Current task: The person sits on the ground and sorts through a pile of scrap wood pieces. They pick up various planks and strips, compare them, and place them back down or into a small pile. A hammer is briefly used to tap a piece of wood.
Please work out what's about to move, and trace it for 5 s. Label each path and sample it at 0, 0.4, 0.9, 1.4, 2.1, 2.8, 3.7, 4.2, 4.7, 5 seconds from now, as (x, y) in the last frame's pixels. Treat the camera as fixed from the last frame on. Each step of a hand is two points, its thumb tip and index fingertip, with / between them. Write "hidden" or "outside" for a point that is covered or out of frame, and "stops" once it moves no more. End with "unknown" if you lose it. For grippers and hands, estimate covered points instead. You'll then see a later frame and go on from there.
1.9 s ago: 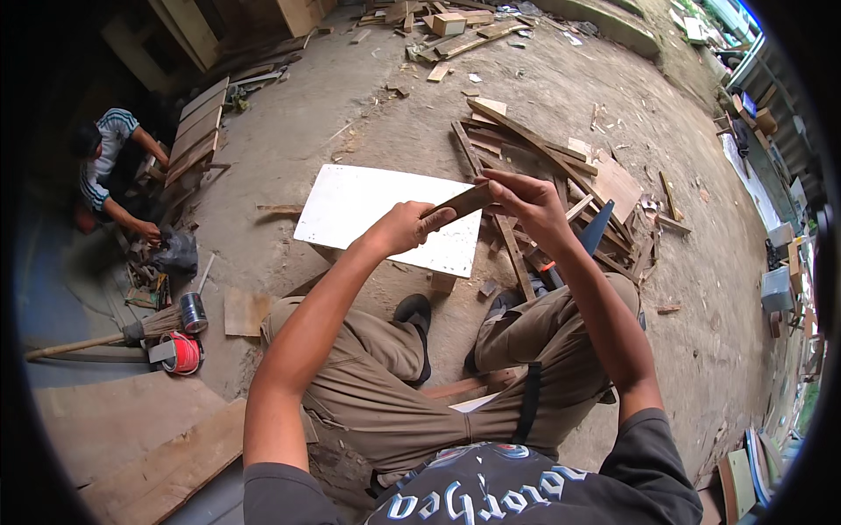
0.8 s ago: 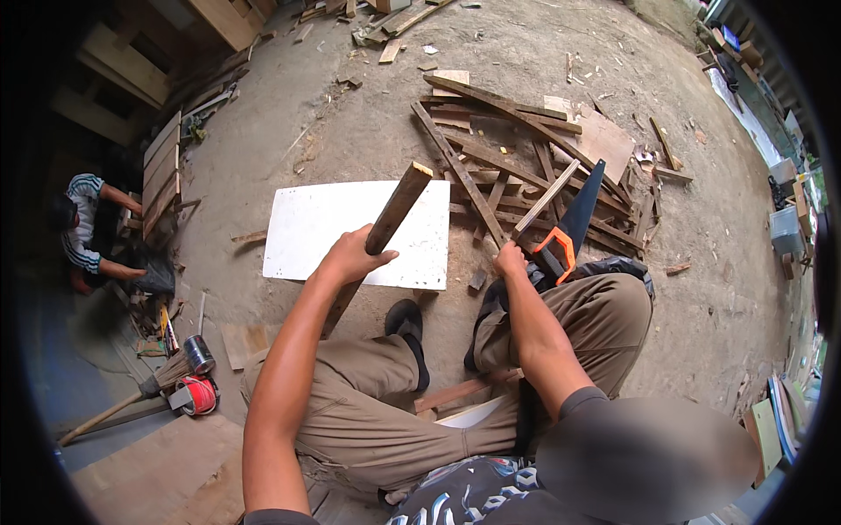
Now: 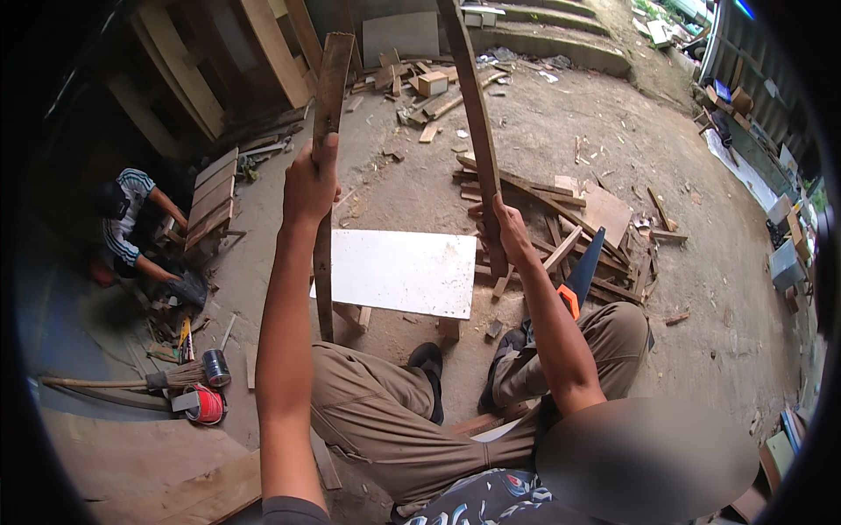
long wooden strip with a fresh-cut end: (323, 190) (332, 216) (372, 236) (375, 258) (356, 287) (355, 289) (355, 289) (356, 289) stops
long dark wooden strip with a gray end: (480, 138) (506, 134) (490, 173) (456, 262) (396, 274) (385, 275) (386, 276) (387, 276) stops
left hand: (343, 135)/(334, 166) (330, 147)/(341, 175) (354, 188)/(383, 204) (362, 214)/(383, 230) (342, 257)/(358, 243) (340, 258)/(358, 243) (338, 261)/(355, 250) (340, 262)/(358, 250) stops
right hand: (494, 195)/(477, 217) (486, 130)/(481, 155) (488, 181)/(472, 206) (438, 236)/(437, 254) (384, 256)/(375, 256) (376, 277)/(374, 258) (374, 285)/(375, 263) (376, 286)/(375, 264) (382, 285)/(381, 261) (385, 286)/(378, 256)

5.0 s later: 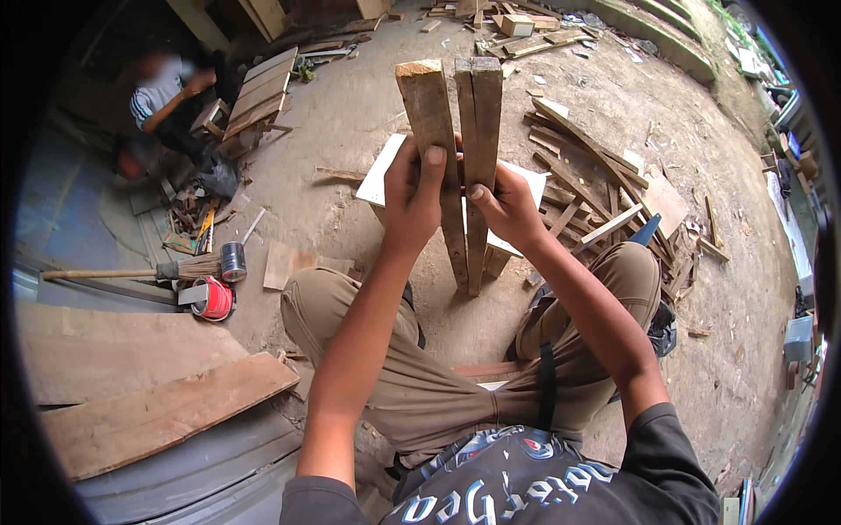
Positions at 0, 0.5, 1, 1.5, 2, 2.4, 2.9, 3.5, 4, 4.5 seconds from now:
long wooden strip with a fresh-cut end: (444, 177) (450, 176) (461, 182) (464, 182) (460, 182) (461, 184) (452, 175) (364, 172) (355, 179) (454, 205)
long dark wooden strip with a gray end: (478, 177) (483, 177) (492, 184) (492, 184) (489, 184) (490, 184) (480, 176) (377, 150) (364, 160) (458, 190)
left hand: (437, 147)/(451, 139) (447, 148)/(462, 142) (467, 155)/(478, 148) (506, 160)/(509, 136) (501, 155)/(509, 132) (500, 163)/(509, 138) (490, 154)/(499, 133) (324, 97)/(343, 96) (266, 118)/(281, 119) (358, 155)/(368, 162)
right hand: (464, 190)/(458, 160) (467, 192)/(466, 164) (469, 194)/(469, 167) (470, 193)/(474, 184) (464, 202)/(464, 185) (464, 206)/(461, 190) (452, 225)/(447, 212) (459, 251)/(464, 194) (483, 243)/(487, 197) (538, 240)/(533, 207)

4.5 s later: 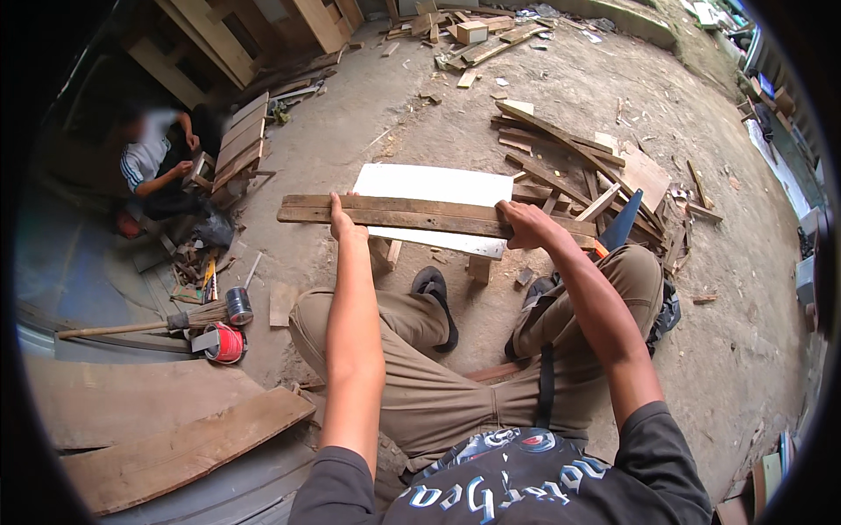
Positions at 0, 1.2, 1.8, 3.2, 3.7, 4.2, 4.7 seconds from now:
long wooden strip with a fresh-cut end: (427, 222) (451, 223) (453, 218) (422, 196) (399, 191) (399, 164) (413, 175)
long dark wooden strip with a gray end: (428, 207) (455, 211) (456, 206) (427, 184) (404, 179) (415, 151) (431, 165)
small white-topped wooden bench: (431, 199) (431, 199) (431, 200) (293, 247) stops
left hand: (331, 191)/(343, 195) (460, 206)/(452, 190) (412, 216)/(386, 209) (316, 257)/(317, 256) (416, 184)/(410, 183) (441, 188)/(442, 176) (458, 217)/(462, 199)
right hand: (513, 240)/(503, 209) (497, 229)/(504, 192) (488, 234)/(503, 204) (457, 217)/(481, 199) (451, 230)/(471, 201) (457, 212)/(456, 191) (465, 221)/(458, 202)

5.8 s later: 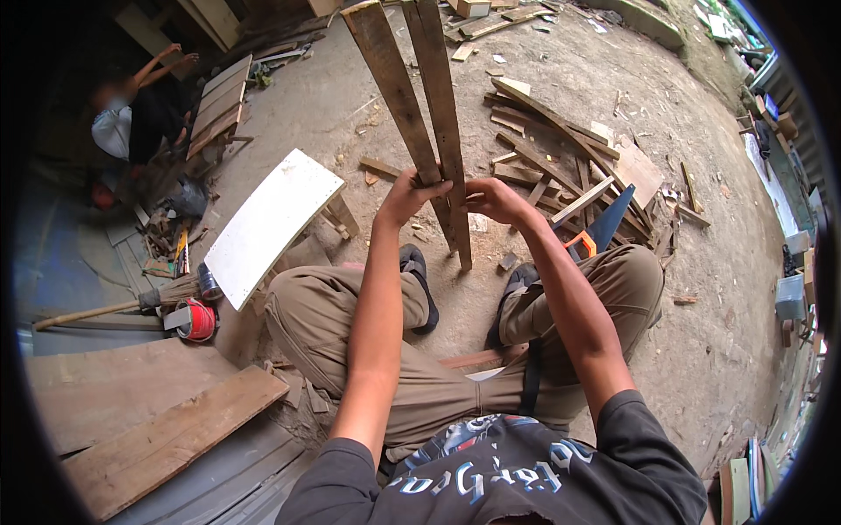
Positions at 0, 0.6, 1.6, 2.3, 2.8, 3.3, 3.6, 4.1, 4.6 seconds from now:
long wooden strip with a fresh-cut end: (418, 142) (422, 145) (367, 161) (428, 149) (421, 145) (422, 133) (427, 131) (424, 143) (418, 145)
long dark wooden strip with a gray end: (447, 138) (446, 139) (482, 153) (468, 149) (461, 147) (453, 131) (457, 130) (453, 139) (445, 141)
left hand: (450, 187)/(457, 170) (449, 184)/(455, 165) (345, 162)/(392, 172) (431, 153)/(437, 153) (426, 147)/(429, 143) (430, 144)/(432, 138) (435, 144)/(436, 138) (449, 168)/(444, 153) (447, 172)/(443, 156)
right hand: (466, 208)/(457, 196) (463, 202)/(454, 188) (467, 191)/(467, 178) (458, 193)/(457, 172) (455, 191)/(455, 171) (451, 191)/(448, 169) (452, 191)/(449, 169) (451, 195)/(448, 175) (445, 194)/(446, 181)

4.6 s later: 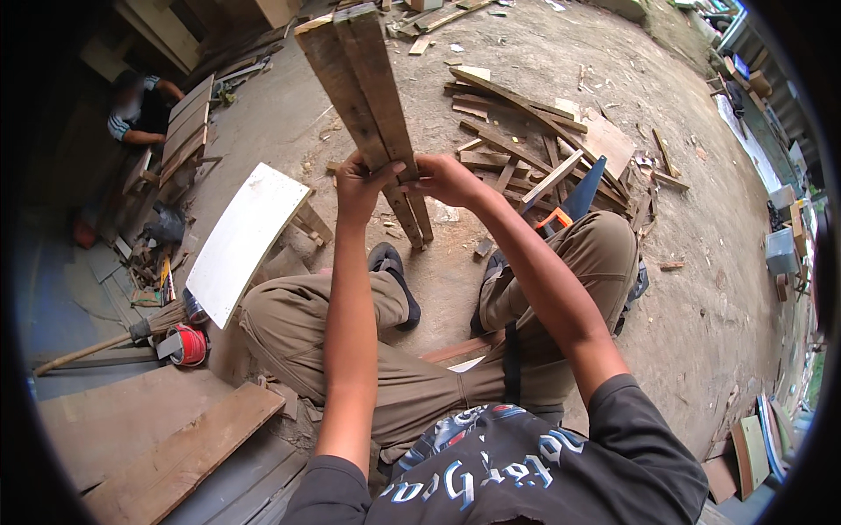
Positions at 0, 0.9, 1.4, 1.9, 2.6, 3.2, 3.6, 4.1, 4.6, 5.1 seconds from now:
long wooden strip with a fresh-cut end: (368, 144) (350, 122) (392, 99) (433, 95) (380, 118) (328, 132) (325, 137) (339, 130) (350, 123) (338, 124)
long dark wooden strip with a gray end: (396, 136) (366, 113) (411, 96) (453, 96) (399, 108) (343, 119) (340, 125) (356, 121) (366, 114) (354, 114)
short pale plywood board: (551, 180) (553, 171) (562, 174) (580, 136) (525, 107) (482, 122) stops
short dark wooden strip: hidden (520, 146) (520, 146) (520, 146) (520, 146) (520, 146) (510, 160) (507, 171) (521, 160) (514, 160)
left hand: (400, 166)/(395, 152) (407, 153)/(400, 147) (433, 142)/(427, 135) (461, 146)/(452, 145) (423, 154)/(418, 148) (395, 160)/(392, 152) (382, 157)/(378, 150) (391, 155)/(386, 147) stops
right hand: (403, 189)/(404, 176) (539, 159)/(554, 164) (544, 187)/(547, 194) (573, 138)/(569, 141) (553, 139)/(548, 148) (509, 186)/(523, 182) (524, 194)/(534, 187) (510, 205)/(520, 205) (566, 222)/(585, 237) (540, 166)/(558, 154)

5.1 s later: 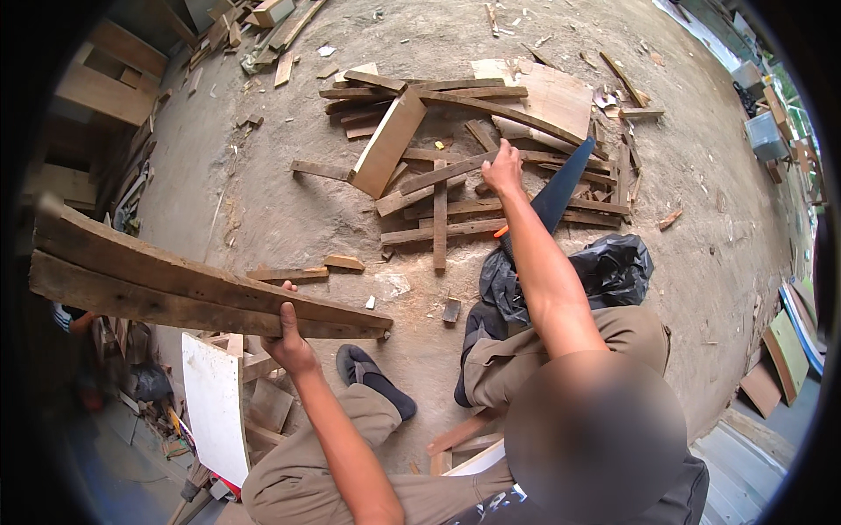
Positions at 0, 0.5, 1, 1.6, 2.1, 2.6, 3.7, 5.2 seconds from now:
long wooden strip with a fresh-cut end: (208, 311) (199, 302) (211, 338) (224, 348) (224, 326) (208, 298) (261, 309) (205, 305)
long dark wooden strip with a gray end: (215, 282) (207, 271) (215, 315) (226, 328) (231, 301) (215, 272) (280, 287) (215, 270)
short dark wooden strip: (448, 172) (449, 179) (449, 179) (449, 179) (447, 182) (463, 188) (435, 376) (442, 243)
left hand: (286, 302)/(277, 287) (285, 293)/(275, 281) (274, 314)/(263, 300) (248, 327)/(245, 319) (263, 305)/(260, 292) (281, 294)/(273, 281) (332, 332)/(317, 319) (301, 310)/(292, 295)
right hand: (484, 167)/(502, 140) (441, 158)/(443, 147) (468, 94)/(467, 87) (471, 111)/(488, 97) (452, 191)/(453, 176) (430, 174)/(445, 181) (416, 378)/(409, 330) (492, 156)/(505, 147)

